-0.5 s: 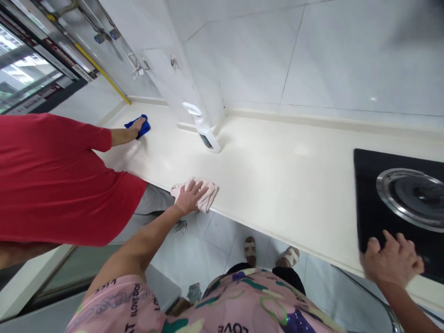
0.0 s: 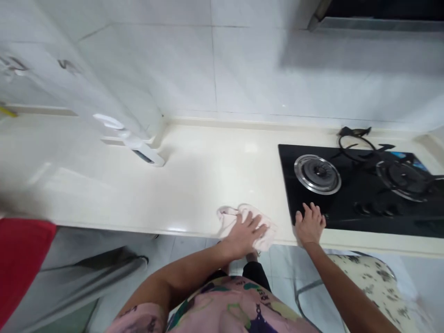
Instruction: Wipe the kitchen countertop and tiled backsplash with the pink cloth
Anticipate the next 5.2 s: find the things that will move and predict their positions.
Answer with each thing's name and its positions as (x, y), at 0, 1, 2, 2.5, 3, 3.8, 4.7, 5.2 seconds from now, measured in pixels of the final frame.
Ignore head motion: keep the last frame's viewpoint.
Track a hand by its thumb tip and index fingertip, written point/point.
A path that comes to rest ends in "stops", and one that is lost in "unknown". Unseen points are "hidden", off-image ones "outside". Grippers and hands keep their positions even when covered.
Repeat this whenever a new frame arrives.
pink cloth: (247, 227) (249, 201) (250, 206) (234, 213) (243, 201) (231, 212) (228, 202) (230, 200)
left hand: (257, 250)/(265, 226) (250, 215)/(244, 195) (256, 199)/(247, 197) (230, 204)/(236, 202) (212, 203)/(213, 192) (231, 248)/(237, 228) (223, 230)/(221, 234) (213, 193)/(215, 187)
right hand: (300, 213)/(304, 204) (256, 187)/(253, 184) (263, 194)/(264, 191) (254, 202)/(237, 207) (259, 184)/(262, 179) (241, 236)/(231, 226) (247, 229)/(242, 228) (239, 188)/(234, 184)

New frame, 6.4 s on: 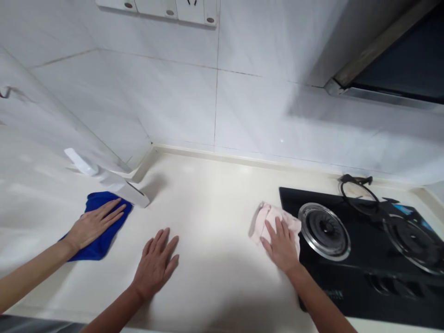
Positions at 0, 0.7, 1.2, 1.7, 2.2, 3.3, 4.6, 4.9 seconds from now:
pink cloth: (275, 228) (203, 169) (235, 180) (205, 167) (161, 173) (198, 197) hidden (196, 97)
left hand: (174, 254)/(177, 237) (171, 256)/(176, 238) (172, 257)/(176, 239) (172, 262)/(175, 240) (173, 264)/(176, 241) (174, 260)/(172, 238) (172, 229)/(172, 215) (171, 230)/(172, 215)
right hand: (264, 238)/(266, 223) (187, 173)/(197, 164) (231, 188)/(233, 183) (194, 177)/(198, 172) (153, 186)/(153, 178) (182, 213)/(182, 201) unknown

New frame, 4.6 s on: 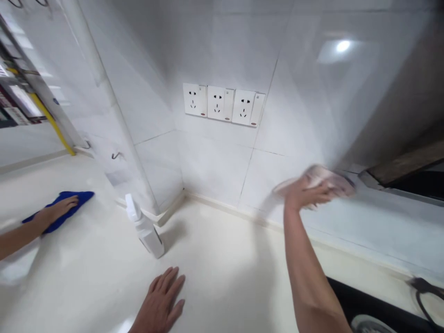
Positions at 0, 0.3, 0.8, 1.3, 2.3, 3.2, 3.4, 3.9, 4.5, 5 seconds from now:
pink cloth: hidden (234, 161) (294, 177) (305, 198) (325, 239) (210, 201) (213, 198) (252, 154) (189, 139) (193, 193)
left hand: (180, 299)/(185, 278) (180, 299)/(185, 277) (181, 299)/(185, 277) (181, 298)/(186, 277) (182, 298)/(186, 276) (180, 300)/(185, 280) (179, 300)/(184, 281) (180, 301)/(183, 280) (189, 306)/(187, 281) (189, 308)/(187, 283)

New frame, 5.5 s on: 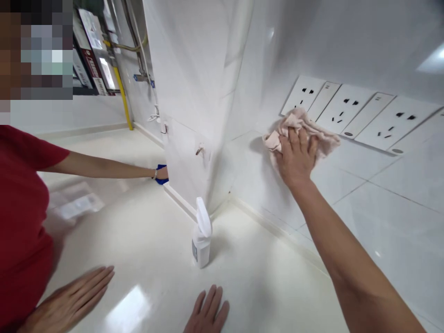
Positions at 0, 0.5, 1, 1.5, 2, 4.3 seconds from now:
pink cloth: (300, 135) (243, 202) (271, 152) (283, 194) (267, 172) (272, 128)
left hand: outside/(229, 304) (225, 326)/(226, 305) outside/(230, 305) outside/(230, 305) outside/(229, 304) unknown
right hand: (272, 153)/(276, 136) (247, 212)/(236, 204) (259, 170)/(257, 151) (280, 205)/(271, 194) (257, 176)/(254, 164) (254, 144)/(258, 121)

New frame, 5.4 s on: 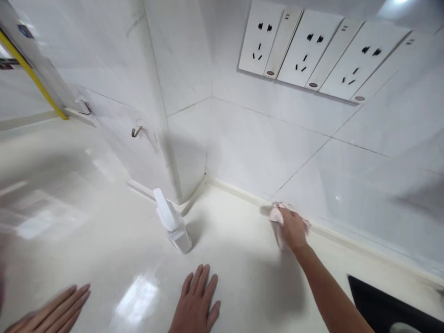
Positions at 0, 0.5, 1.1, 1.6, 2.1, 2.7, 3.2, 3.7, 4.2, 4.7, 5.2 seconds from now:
pink cloth: (287, 220) (282, 189) (243, 183) (238, 188) (227, 216) (232, 217) (231, 147) (253, 188) (249, 194) (248, 193) (246, 190)
left hand: (214, 296)/(217, 277) (214, 297)/(217, 277) (211, 297)/(217, 277) (213, 298)/(216, 277) (211, 298)/(216, 278) (241, 223)/(232, 207) (239, 159)/(228, 151) (255, 188)/(251, 183) (253, 191)/(251, 183) (250, 189)/(249, 179) (249, 189)/(248, 176)
right hand: (283, 221)/(277, 207) (275, 194)/(281, 181) (241, 187)/(236, 174) (237, 191)/(232, 178) (240, 224)/(245, 206) (291, 254)/(297, 243) stops

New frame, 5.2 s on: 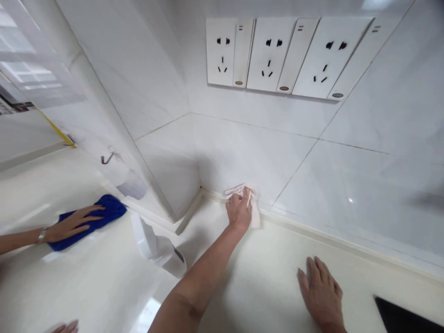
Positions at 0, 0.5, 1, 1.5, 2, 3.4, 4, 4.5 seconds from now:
pink cloth: (244, 202) (242, 202) (231, 187) (229, 183) (226, 179) (231, 186) (240, 189) (242, 191)
left hand: (247, 200)/(245, 187) (243, 201)/(243, 187) (234, 182)/(224, 170) (231, 180)/(223, 167) (227, 178)/(218, 165) (233, 184)/(227, 171) (242, 187)/(238, 173) (246, 193)/(246, 177)

